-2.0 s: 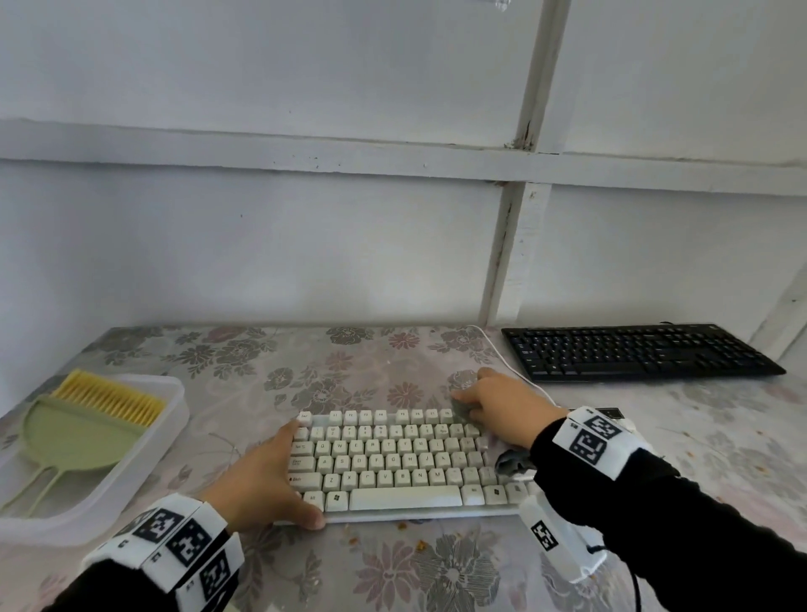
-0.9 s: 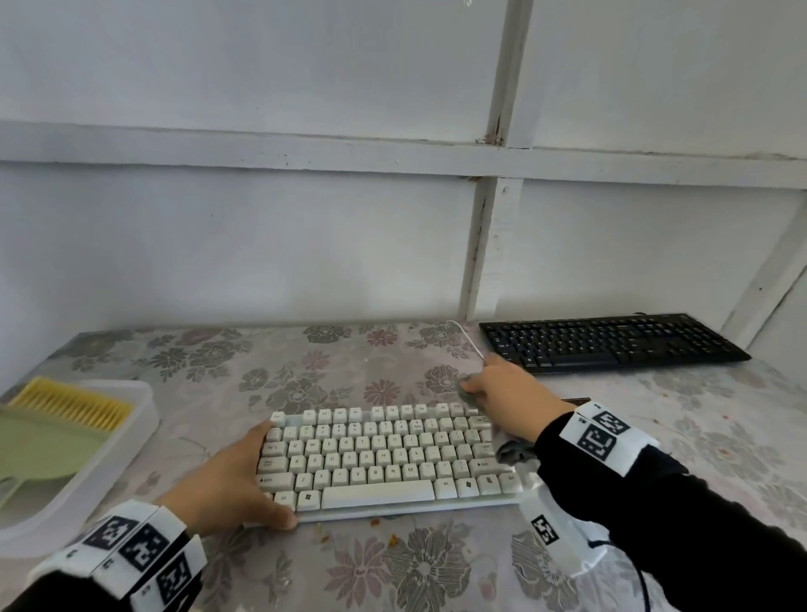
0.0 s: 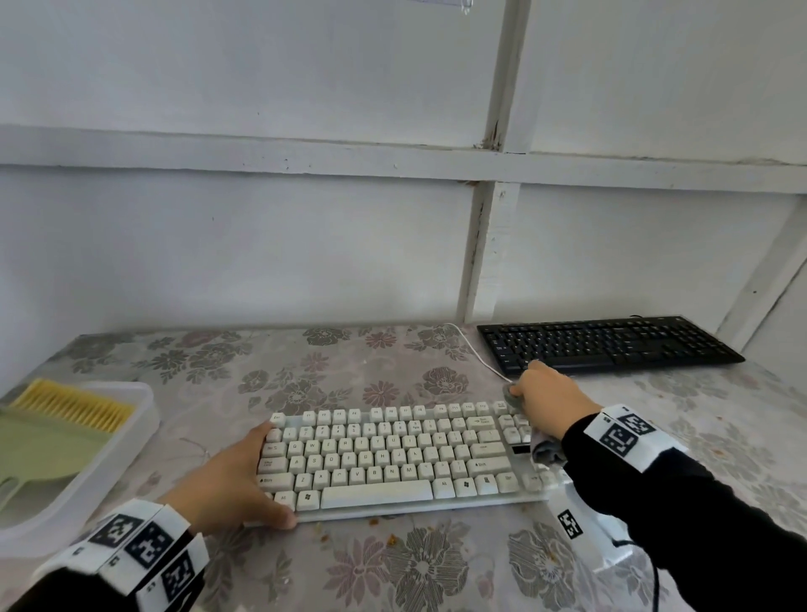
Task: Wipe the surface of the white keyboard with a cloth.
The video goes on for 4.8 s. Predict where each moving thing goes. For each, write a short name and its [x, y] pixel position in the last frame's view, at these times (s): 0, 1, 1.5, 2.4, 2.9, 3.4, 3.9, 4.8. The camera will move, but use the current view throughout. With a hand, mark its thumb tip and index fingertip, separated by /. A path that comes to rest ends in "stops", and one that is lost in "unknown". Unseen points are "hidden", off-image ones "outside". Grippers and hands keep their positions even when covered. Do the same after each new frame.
grey cloth: [513, 397] [549, 407] [539, 406] [559, 397] [587, 399] [274, 429] [292, 428] [385, 419]
left hand: [300, 522]/[281, 418] [302, 528]/[281, 419] [300, 530]/[283, 419] [301, 549]/[288, 421] [299, 520]/[280, 416] stops
right hand: [521, 392]/[513, 403] [554, 405]/[548, 413] [539, 402]/[525, 399] [557, 394]/[554, 404] [584, 386]/[589, 403] [287, 430]/[292, 443] [315, 429]/[306, 430] [384, 414]/[387, 429]

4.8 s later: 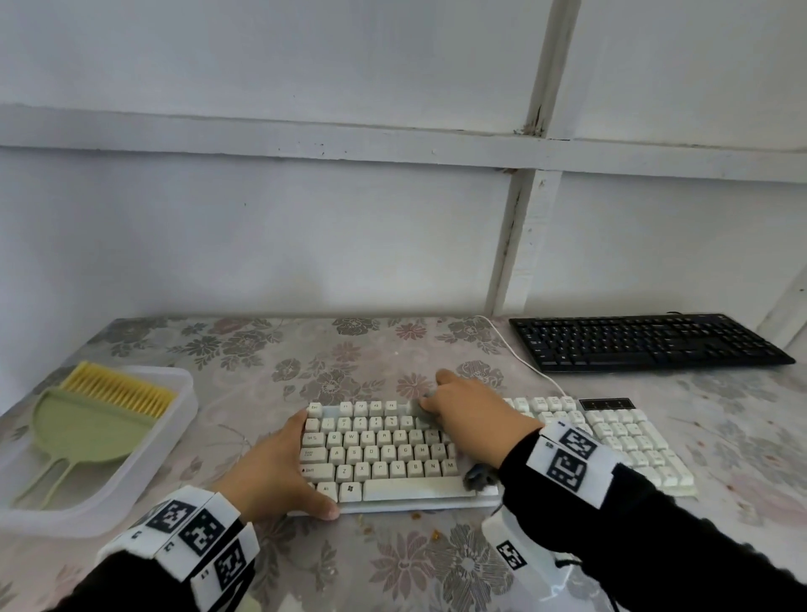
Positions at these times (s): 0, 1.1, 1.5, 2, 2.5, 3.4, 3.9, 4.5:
grey cloth: [424, 413] [476, 417] [465, 419] [510, 412] [478, 419] [576, 407] [606, 417] [602, 405]
right hand: [423, 408]/[426, 423] [475, 410]/[482, 427] [477, 422]/[465, 428] [513, 409]/[508, 421] [478, 423]/[477, 434] [576, 403]/[566, 409] [592, 416]/[621, 444] [599, 404]/[596, 408]

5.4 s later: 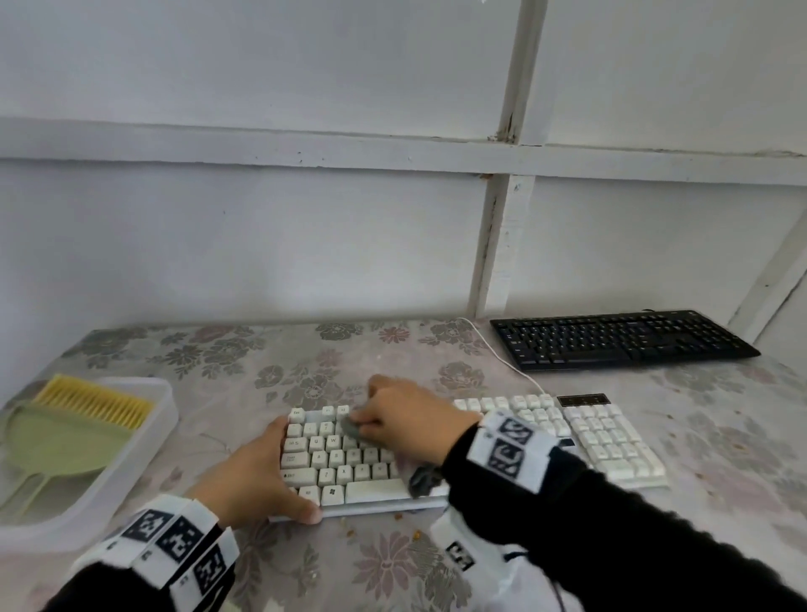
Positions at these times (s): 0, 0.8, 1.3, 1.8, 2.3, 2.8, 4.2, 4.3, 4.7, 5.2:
grey cloth: [352, 427] [340, 435] [322, 429] [324, 444] [407, 437] [443, 433] [549, 427] [561, 427] [526, 427] [564, 427]
left hand: [323, 522]/[306, 416] [325, 515]/[307, 413] [324, 517]/[307, 417] [323, 513]/[305, 410] [326, 516]/[302, 410] [326, 519]/[301, 412] [333, 543]/[308, 417] [330, 525]/[304, 414] [329, 522]/[304, 413] [327, 519]/[305, 414]
right hand: [346, 424]/[371, 440] [343, 429]/[362, 432] [328, 422]/[342, 434] [334, 441]/[340, 449] [409, 428]/[427, 440] [449, 432]/[453, 441] [540, 423]/[541, 430] [556, 425]/[552, 431] [526, 425]/[516, 430] [557, 421]/[557, 432]

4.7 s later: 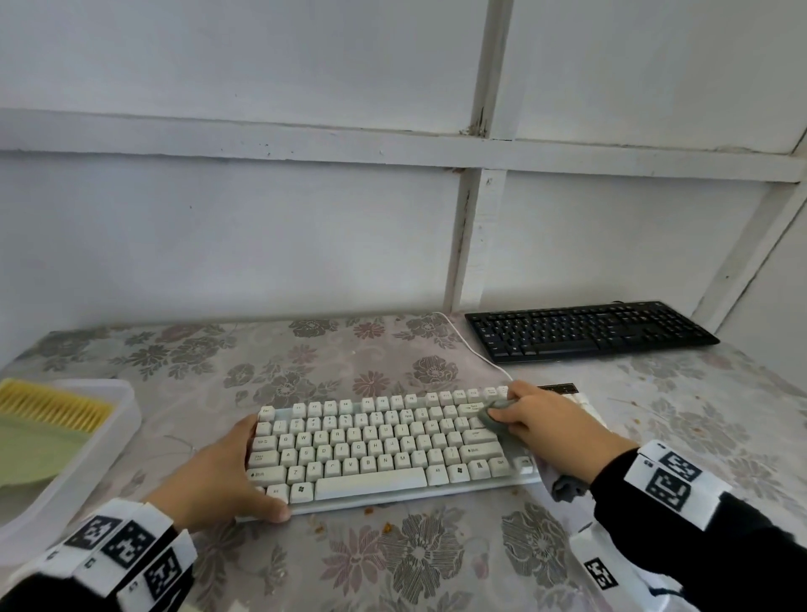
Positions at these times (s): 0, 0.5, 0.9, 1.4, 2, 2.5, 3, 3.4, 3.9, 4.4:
grey cloth: [496, 418] [532, 416] [598, 416] [569, 414] [353, 426] [279, 447] [378, 439] [262, 466] [367, 447] [382, 444]
right hand: [495, 415]/[486, 421] [525, 411]/[526, 421] [588, 406]/[589, 414] [552, 401]/[571, 406] [336, 428]/[348, 432] [281, 443]/[299, 444] [364, 427]/[380, 427] [264, 453]/[256, 451] [369, 437]/[378, 447] [399, 444]/[392, 448]

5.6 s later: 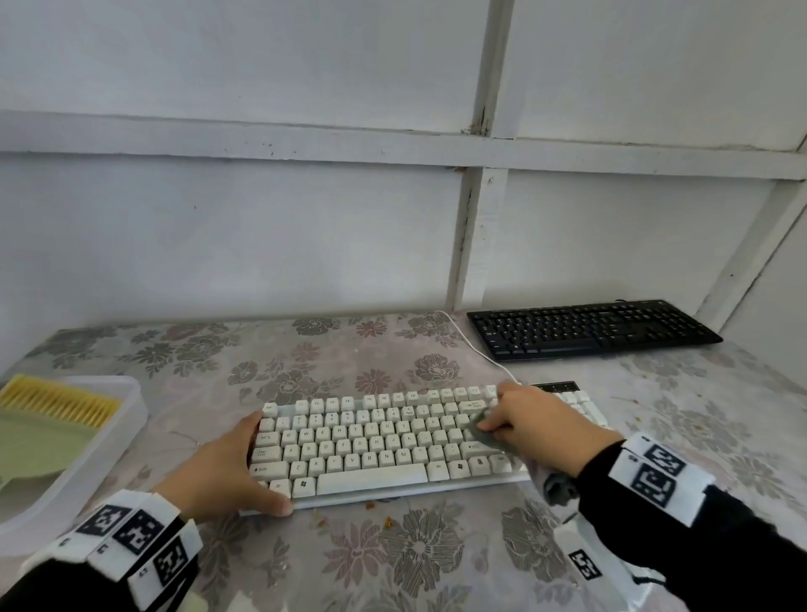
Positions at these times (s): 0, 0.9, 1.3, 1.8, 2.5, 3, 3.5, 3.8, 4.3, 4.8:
grey cloth: [485, 430] [516, 430] [554, 426] [558, 424] [548, 415] [592, 406] [263, 468] [272, 474] [332, 461] [462, 446]
left hand: [297, 519]/[272, 409] [297, 513]/[273, 411] [298, 516]/[273, 412] [298, 514]/[274, 411] [298, 519]/[275, 412] [298, 511]/[274, 411] [283, 518]/[277, 411] stops
right hand: [471, 423]/[475, 434] [510, 424]/[510, 437] [542, 418]/[542, 432] [556, 420]/[544, 425] [542, 408]/[530, 408] [575, 398]/[581, 407] [262, 460]/[256, 461] [274, 462]/[279, 455] [340, 452]/[343, 457] [454, 433]/[461, 450]

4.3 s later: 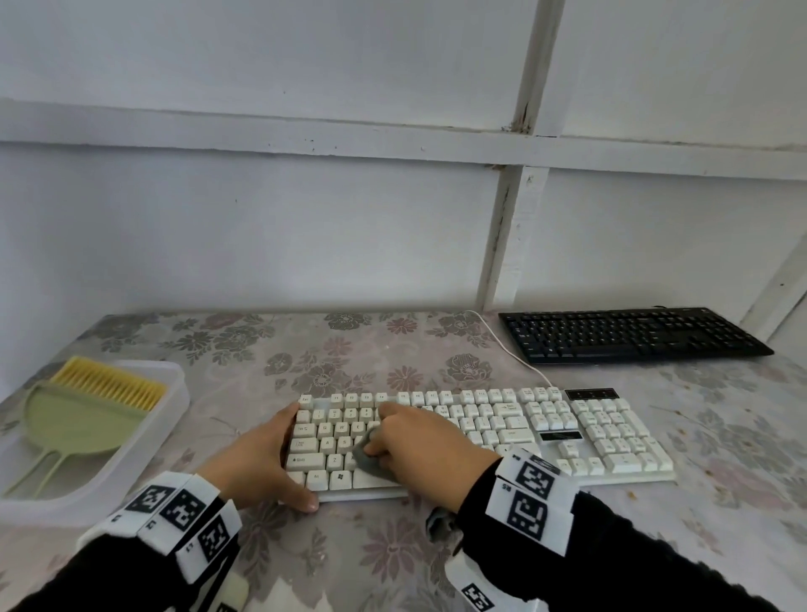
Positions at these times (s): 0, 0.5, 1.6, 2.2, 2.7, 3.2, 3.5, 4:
grey cloth: [368, 456] [499, 448] [443, 454] [524, 450] [484, 454] [609, 443] [616, 449] [654, 451]
right hand: [376, 447]/[378, 452] [492, 435]/[497, 453] [444, 436]/[457, 452] [512, 436]/[531, 459] [477, 440]/[485, 455] [597, 433]/[608, 449] [609, 448]/[598, 449] [645, 442]/[643, 456]

